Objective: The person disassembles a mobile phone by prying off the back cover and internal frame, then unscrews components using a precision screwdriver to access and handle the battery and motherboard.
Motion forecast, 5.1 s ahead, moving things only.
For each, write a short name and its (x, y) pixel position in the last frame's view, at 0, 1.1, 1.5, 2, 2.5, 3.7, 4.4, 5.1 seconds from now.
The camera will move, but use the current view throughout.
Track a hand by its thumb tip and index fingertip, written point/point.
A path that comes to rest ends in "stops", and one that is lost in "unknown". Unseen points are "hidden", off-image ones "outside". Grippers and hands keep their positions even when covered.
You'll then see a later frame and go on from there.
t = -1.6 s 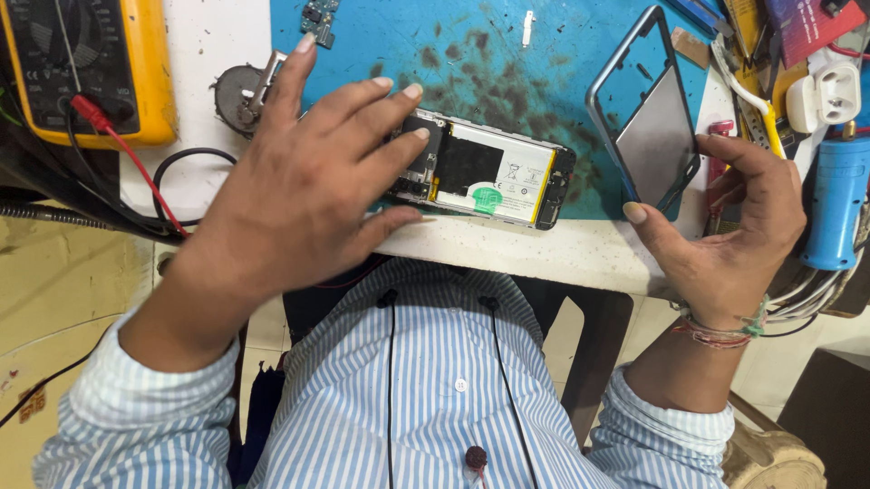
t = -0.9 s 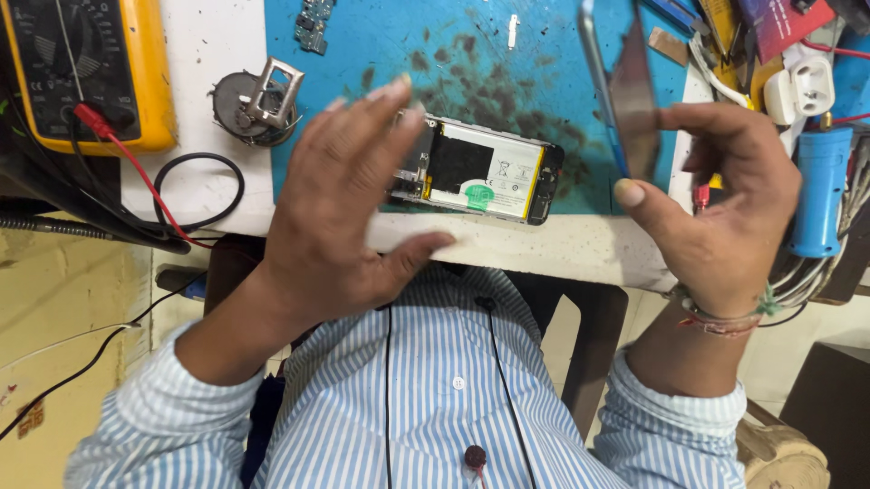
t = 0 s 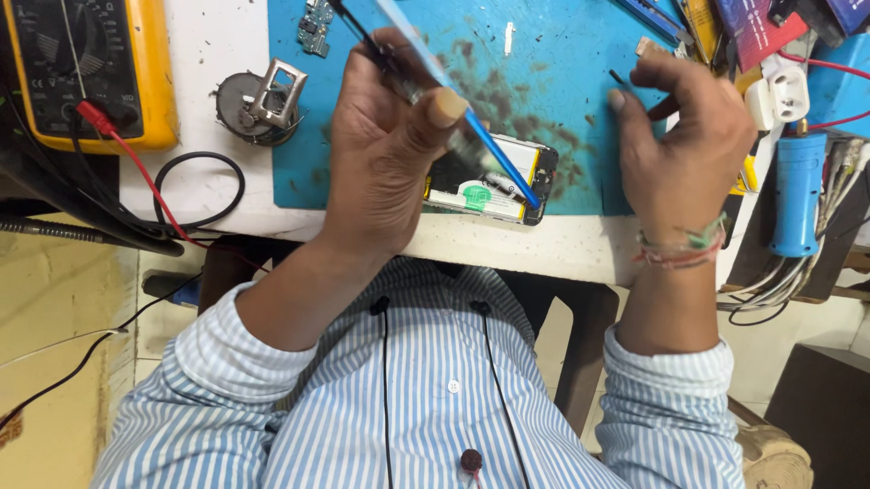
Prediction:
blue phone frame with metal plate: (442, 95) (469, 174) (469, 187) (476, 192) (472, 193) (480, 200) stops
left hand: (444, 106)/(421, 52) (412, 146)/(467, 98) (389, 174)/(483, 118) (386, 203)/(490, 132) (389, 193)/(484, 131) (385, 176)/(486, 130) (385, 172)/(494, 134) (402, 171)/(499, 136)
right hand: (623, 100)/(643, 79) (544, 171)/(561, 152) (522, 168)/(537, 142) (515, 164)/(544, 146) (517, 162)/(528, 149) (513, 170)/(532, 160) (523, 174)/(541, 152) (516, 171)/(532, 156)

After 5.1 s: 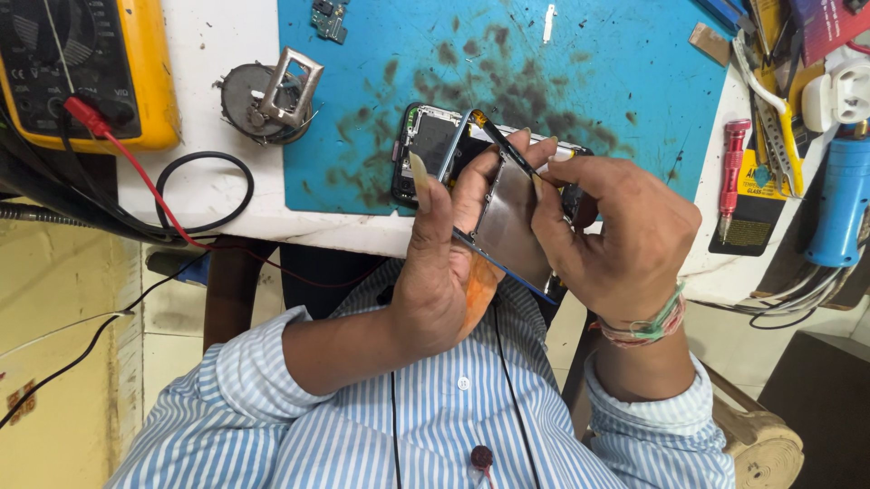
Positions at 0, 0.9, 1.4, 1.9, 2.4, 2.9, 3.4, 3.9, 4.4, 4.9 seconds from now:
blue phone frame with metal plate: (506, 212) (364, 276) (362, 283) (409, 259) (425, 246) (433, 242) (442, 241) (495, 191) (509, 231) (501, 306)
phone body with battery and motherboard: (438, 152) (479, 165) (483, 171) (511, 182) (492, 196) (467, 213) (459, 237) (484, 152) (507, 183) (504, 256)
left hand: (418, 182)/(524, 138) (190, 247)/(371, 198) (195, 241)/(373, 205) (263, 194)/(430, 182) (294, 177)/(462, 163) (318, 168)/(469, 170) (350, 168)/(460, 169) (447, 206)/(463, 172) (508, 203)/(557, 175) (509, 289)/(528, 287)
right hand: (541, 179)/(563, 167) (496, 222)/(547, 116) (499, 230)/(543, 138) (559, 195)/(572, 184) (532, 215)/(556, 202) (499, 231)/(533, 228) (462, 291)/(485, 225) (538, 231)/(544, 205) (578, 241)/(573, 236) (514, 248)/(537, 197)

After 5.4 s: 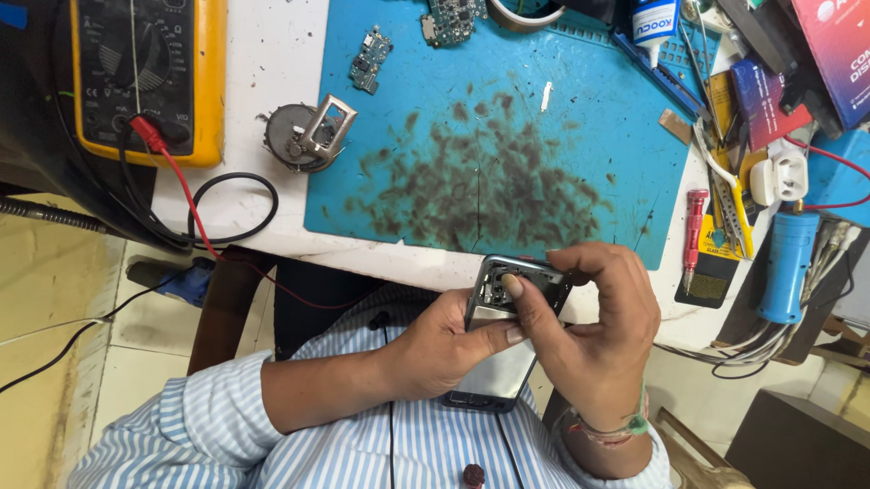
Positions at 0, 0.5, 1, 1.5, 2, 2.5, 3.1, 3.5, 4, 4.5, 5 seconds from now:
blue phone frame with metal plate: (500, 340) (500, 339) (501, 339) (515, 358) (537, 363) (542, 361) (545, 362) (538, 346) (540, 314) (525, 233) (532, 216)
phone body with battery and motherboard: (506, 296) (506, 299) (511, 299) (518, 329) (547, 348) (547, 356) (565, 343) (562, 312) (558, 271) (534, 170) (536, 151)
left hand: (518, 331)/(539, 318) (520, 333)/(542, 321) (522, 332)/(540, 314) (538, 358)/(551, 352) (525, 372)/(547, 364) (530, 373)/(518, 392) (531, 369)/(530, 379) (526, 341)/(548, 351) (519, 305)/(549, 300) (500, 230)/(531, 226) (507, 217)/(536, 209)
right hand: (518, 280)/(560, 265) (516, 283)/(562, 266) (541, 277)/(551, 254) (529, 309)/(528, 284) (582, 327)/(571, 311) (563, 336)/(560, 328) (596, 312)/(572, 308) (624, 304)/(599, 302) (607, 297)/(576, 272) (558, 310)/(541, 299) (520, 310)/(516, 293)

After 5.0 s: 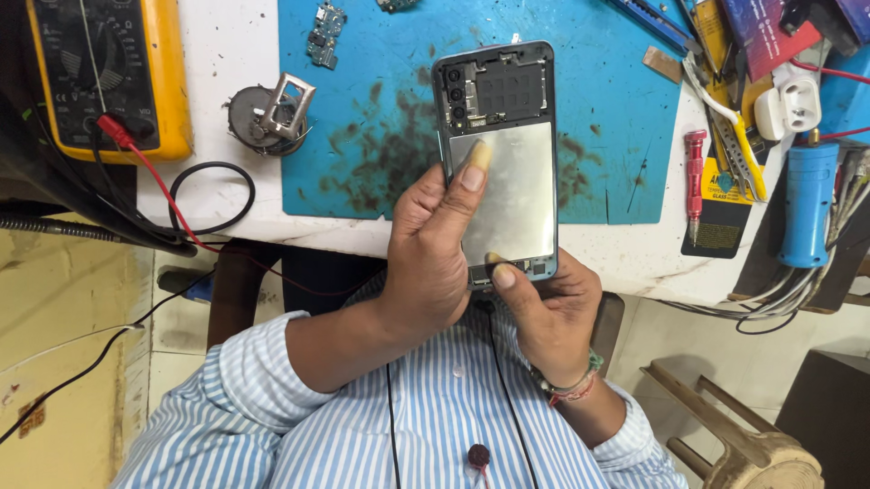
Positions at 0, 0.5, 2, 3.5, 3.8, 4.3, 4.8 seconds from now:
blue phone frame with metal plate: (503, 170) (501, 145) (545, 201) (474, 121) (469, 77) (560, 131) (532, 149)
phone body with battery and motherboard: (498, 101) (483, 77) (545, 201) hidden (485, 23) hidden hidden
phone display with black printed front and green back: hidden hidden hidden (517, 122) (514, 141) (564, 142) (543, 149)
left hand: (472, 171)/(501, 159) (462, 143)/(497, 124) (497, 181)/(523, 169) (457, 66)/(540, 68) (497, 66)/(551, 73) (533, 183)/(563, 151) (504, 186)/(521, 171)
right hand: (503, 269)/(500, 253) (501, 259)/(495, 236) (579, 222)/(600, 201) (494, 246)/(504, 238) (500, 255)/(512, 254) (628, 112)/(640, 63) (599, 133)/(613, 127)

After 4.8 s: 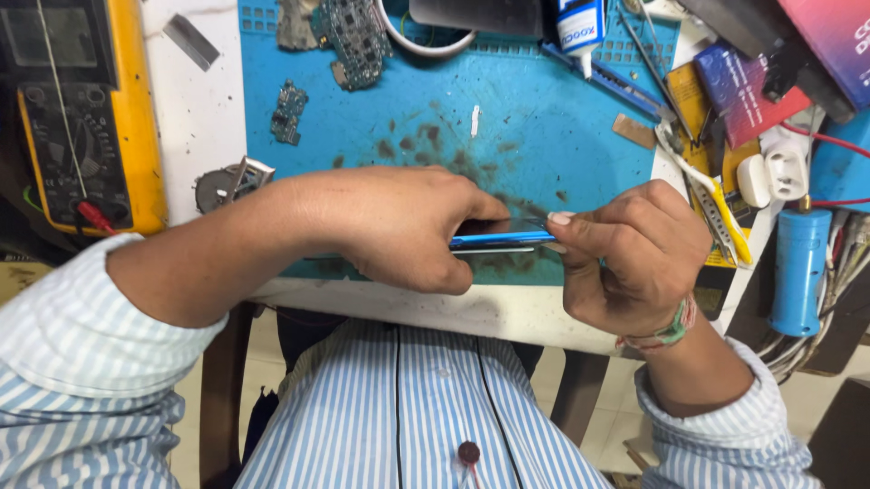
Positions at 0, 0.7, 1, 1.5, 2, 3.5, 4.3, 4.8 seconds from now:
blue phone frame with metal plate: (483, 239) (507, 209) (560, 196) (560, 177) (559, 173) (487, 182) (454, 176) (443, 182)
phone display with black printed front and green back: (483, 251) (331, 214) stops
left hand: (450, 283)/(479, 254) (513, 234)/(518, 190) (510, 211)/(525, 206) (504, 187)/(513, 187) (510, 190)/(512, 184) (493, 223)/(511, 190) (481, 261)/(489, 232) (467, 266)/(483, 235)
right hand: (552, 222)/(561, 221) (557, 214)/(577, 207) (560, 204)/(579, 185) (557, 173)/(579, 177) (554, 181)/(578, 160) (553, 206)/(564, 178) (552, 236)/(561, 250) (552, 229)/(564, 233)

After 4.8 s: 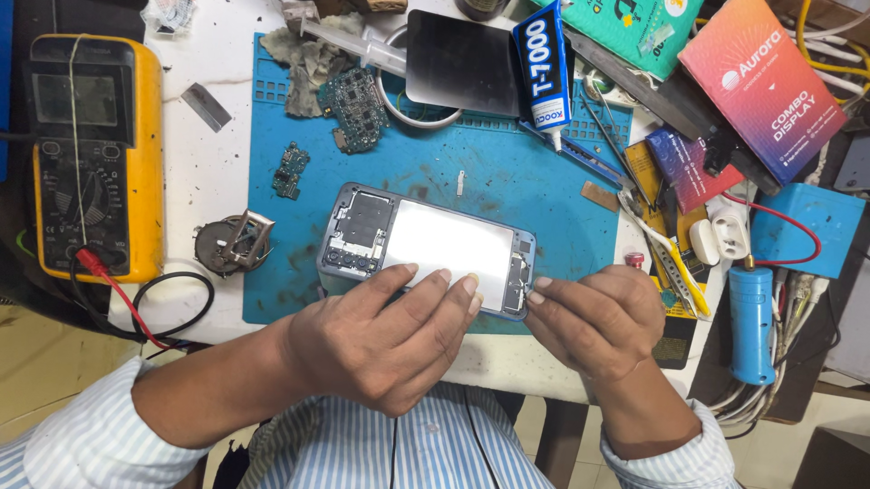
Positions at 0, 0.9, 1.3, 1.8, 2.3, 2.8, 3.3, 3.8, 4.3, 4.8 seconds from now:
blue phone frame with metal plate: (430, 249) (425, 252) (422, 256) (454, 263) (450, 304) (474, 282) (488, 287) (480, 327) (486, 329) (489, 323)
phone body with battery and motherboard: (364, 231) (360, 234) (361, 241) (367, 220) (496, 296) (499, 257) (504, 262) (495, 283) (487, 308) (490, 301)
left hand: (450, 328)/(464, 299) (452, 332)/(461, 306) (457, 321)/(460, 298) (458, 314)/(472, 265) (446, 360)/(479, 240) (486, 328)/(454, 206) (488, 333)/(463, 215) (472, 307)/(461, 303) (486, 327)/(465, 326) (487, 320)/(469, 316)
right hand: (527, 291)/(536, 297) (505, 313)/(518, 314) (511, 304)/(512, 314) (524, 312)/(514, 314) (526, 317)/(506, 324) (574, 282)/(564, 256) (547, 292)/(520, 290) (550, 291)/(523, 279) (548, 291)/(521, 297) (549, 284)/(518, 295)

